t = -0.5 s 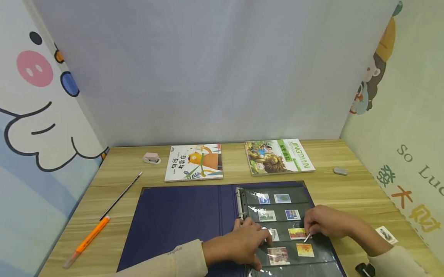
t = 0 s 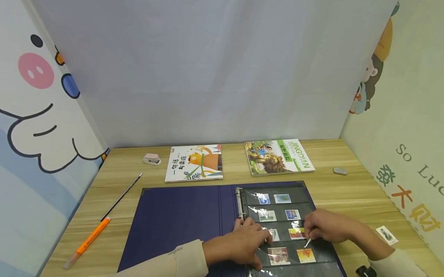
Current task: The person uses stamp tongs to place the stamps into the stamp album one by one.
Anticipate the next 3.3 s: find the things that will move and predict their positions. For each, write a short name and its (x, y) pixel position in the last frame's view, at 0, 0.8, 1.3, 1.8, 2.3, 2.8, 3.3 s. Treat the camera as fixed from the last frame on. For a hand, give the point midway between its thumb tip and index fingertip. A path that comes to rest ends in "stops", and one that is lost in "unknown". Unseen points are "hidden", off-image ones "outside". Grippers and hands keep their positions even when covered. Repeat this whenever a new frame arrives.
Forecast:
metal stamp tongs: (308, 242) (376, 219) (366, 219) (356, 219) (345, 219) (300, 239) (298, 265)
white stamp with dark picture: (387, 235) (387, 235) (387, 235) (358, 230) (335, 226) (295, 251) (296, 276)
left hand: (261, 250) (271, 262) (274, 269) stops
right hand: (301, 232) (367, 215) unknown

